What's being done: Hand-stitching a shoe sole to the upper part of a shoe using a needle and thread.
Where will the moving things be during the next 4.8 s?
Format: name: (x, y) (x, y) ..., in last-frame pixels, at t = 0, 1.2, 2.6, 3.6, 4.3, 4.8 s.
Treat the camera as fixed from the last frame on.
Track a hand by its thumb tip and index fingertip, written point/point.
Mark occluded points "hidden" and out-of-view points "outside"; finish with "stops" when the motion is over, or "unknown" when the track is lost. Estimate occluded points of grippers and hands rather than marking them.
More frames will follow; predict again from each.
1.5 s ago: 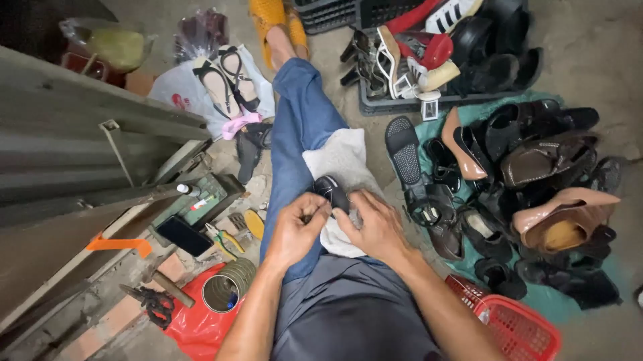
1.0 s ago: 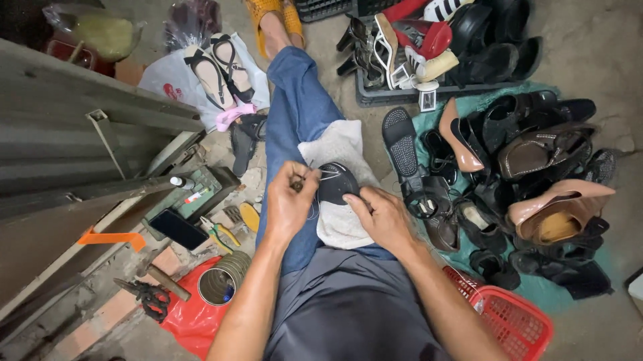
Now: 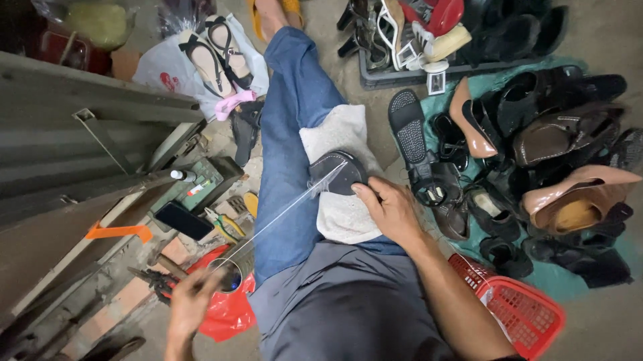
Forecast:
black shoe with stitched sole: (338, 172) (334, 178) (348, 171) (347, 174) (333, 188) (326, 188)
stitching awl needle: hidden (330, 211) (345, 185) (339, 187) hidden hidden
white thread: (281, 214) (284, 205) (291, 193) (290, 197) (330, 175) (323, 177)
left hand: (219, 275)/(222, 276) (333, 196)/(337, 180) (333, 196)/(345, 186) (337, 194)/(356, 181) (316, 196)/(326, 200) (322, 191)/(312, 193)
right hand: (358, 190)/(369, 195) (379, 180)/(382, 163) (365, 185)/(370, 188) (363, 191)/(367, 186) (334, 211)/(348, 203) (343, 192)/(336, 188)

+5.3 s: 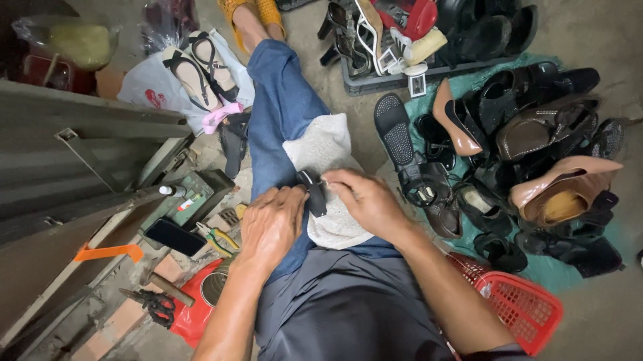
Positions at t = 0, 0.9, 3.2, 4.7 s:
black shoe with stitched sole: (312, 192) (302, 194) (323, 178) (320, 180)
stitching awl needle: hidden (276, 211) hidden (330, 217)
white thread: (318, 183) (286, 200) (278, 223) (265, 234)
left hand: (310, 195)/(302, 200) (293, 220)/(274, 225) (183, 328)/(169, 322) (322, 206)/(331, 191)
right hand: (333, 187)/(322, 178) (354, 217)/(338, 208) (338, 197)/(352, 198) (358, 178)/(350, 175)

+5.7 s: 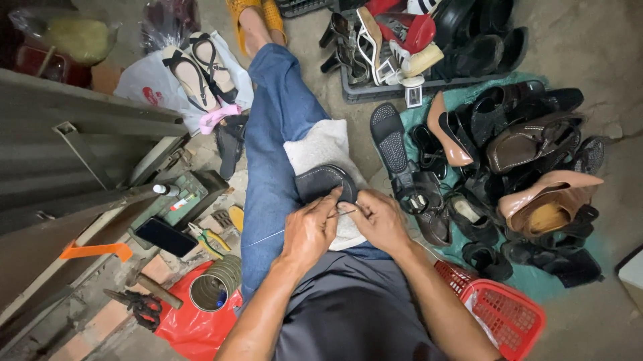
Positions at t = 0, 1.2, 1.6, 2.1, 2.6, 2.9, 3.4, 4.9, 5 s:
black shoe with stitched sole: (325, 186) (328, 182) (325, 187) (312, 192) (296, 209) (269, 210) (286, 233) (297, 229) (296, 221)
stitching awl needle: (340, 213) (327, 200) (318, 204) (307, 210) (295, 216) (263, 214) (278, 239) (296, 231) (295, 220)
white thread: (268, 237) (261, 240) (280, 227) (302, 212) (307, 214) (288, 229) (293, 249) (308, 234) (306, 224)
left hand: (332, 209)/(343, 189) (325, 213)/(340, 196) (312, 211)/(327, 202) (289, 207)/(308, 198) (285, 221)/(286, 223) (254, 227)/(257, 225) (266, 253)/(272, 245) (281, 240)/(276, 249) (279, 229)/(276, 237)
right hand: (344, 203)/(367, 218) (349, 197)/(352, 200) (335, 205)/(350, 211) (337, 208)/(337, 202) (316, 224)/(308, 209) (339, 250)/(332, 248) (323, 263)/(310, 252) (328, 244)/(317, 208) (325, 233)/(314, 197)

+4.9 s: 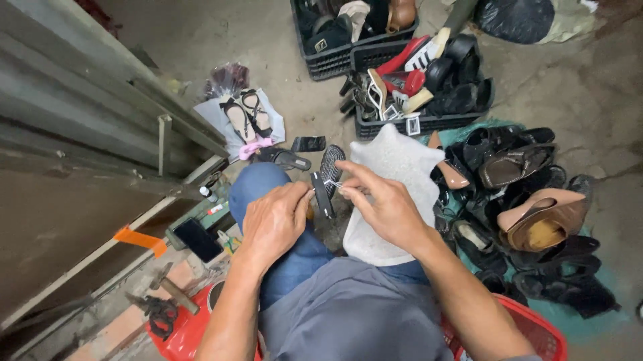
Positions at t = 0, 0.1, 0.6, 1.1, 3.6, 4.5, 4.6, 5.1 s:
black shoe with stitched sole: (321, 196) (320, 193) (320, 181) (325, 178) (330, 175) (328, 173) (329, 172) (334, 168)
stitching awl needle: (323, 187) (321, 182) (315, 172) (260, 206) hidden (313, 191) (314, 191) (324, 188)
white thread: (333, 183) (325, 174) (296, 135) (289, 151) hidden (296, 135) (296, 135) (289, 131)
left hand: (312, 191)/(307, 203) (309, 187)/(306, 198) (313, 179)/(309, 182) (275, 205)/(255, 216) unknown
right hand: (348, 191)/(340, 163) (345, 186)/(337, 159) (339, 174)/(330, 152) (352, 189)/(352, 190) (335, 180)/(349, 187) (357, 172)/(356, 155) (343, 170)/(341, 156) (347, 176)/(348, 164)

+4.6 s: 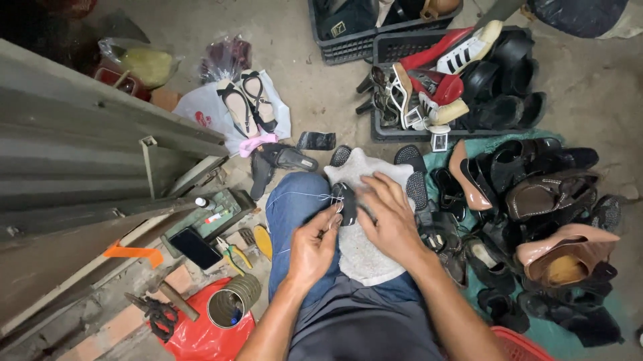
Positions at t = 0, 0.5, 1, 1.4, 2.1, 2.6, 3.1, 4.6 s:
black shoe with stitched sole: (344, 204) (350, 201) (356, 202) (358, 204) (364, 201) (364, 201) (345, 205) (347, 205)
stitching awl needle: (325, 228) (338, 227) (343, 226) (353, 220) (374, 207) (372, 209) hidden hidden
white thread: (313, 198) (305, 195) (309, 193) (318, 206) (318, 206) (318, 206) (318, 206) (366, 203)
left hand: (336, 224)/(342, 209) (345, 222)/(351, 208) (337, 229)/(347, 215) (252, 255)/(248, 236) (358, 227)/(374, 212) (354, 228)/(372, 213) (321, 218)/(338, 212) (342, 209)/(335, 216)
right hand: (360, 207)/(359, 191) (364, 216)/(367, 202) (363, 217)/(384, 230) (382, 217)/(392, 221) (383, 210)/(386, 220) (380, 213)/(390, 226) (345, 216)/(362, 223) (367, 218)/(356, 193)

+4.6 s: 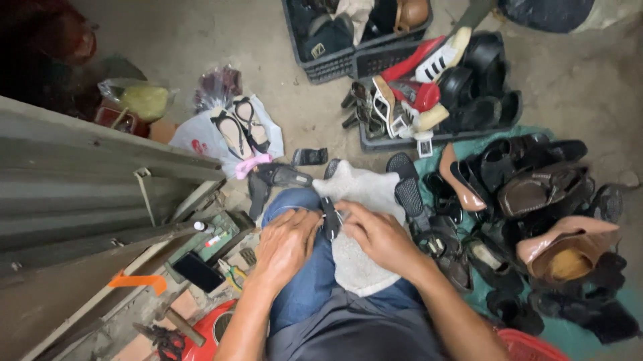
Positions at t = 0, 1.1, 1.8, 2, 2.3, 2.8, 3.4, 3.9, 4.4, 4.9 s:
stitching awl needle: hidden (318, 238) (320, 251) (322, 227) (319, 223) (289, 258) (285, 251) (282, 247) (326, 240) (336, 246)
white thread: (340, 214) (297, 218) (286, 225) (291, 219) (319, 210) (320, 220) (293, 264) (304, 221) (276, 225) (282, 228)
left hand: (322, 222)/(318, 229) (324, 243)/(328, 242) (329, 252)/(324, 257) (323, 235)/(318, 250) (323, 221)/(316, 228) (311, 260)/(305, 262) (199, 360)/outside (295, 238)/(287, 218) (329, 231)/(335, 219) (338, 234)/(345, 220)
right hand: (348, 228)/(336, 205) (357, 236)/(356, 216) (343, 225)/(352, 222) (344, 223)/(355, 225) (342, 220)/(362, 232) (343, 224)/(362, 233) (347, 226)/(358, 226) (384, 214)/(386, 207) (358, 221)/(350, 227) (389, 215)/(382, 222)

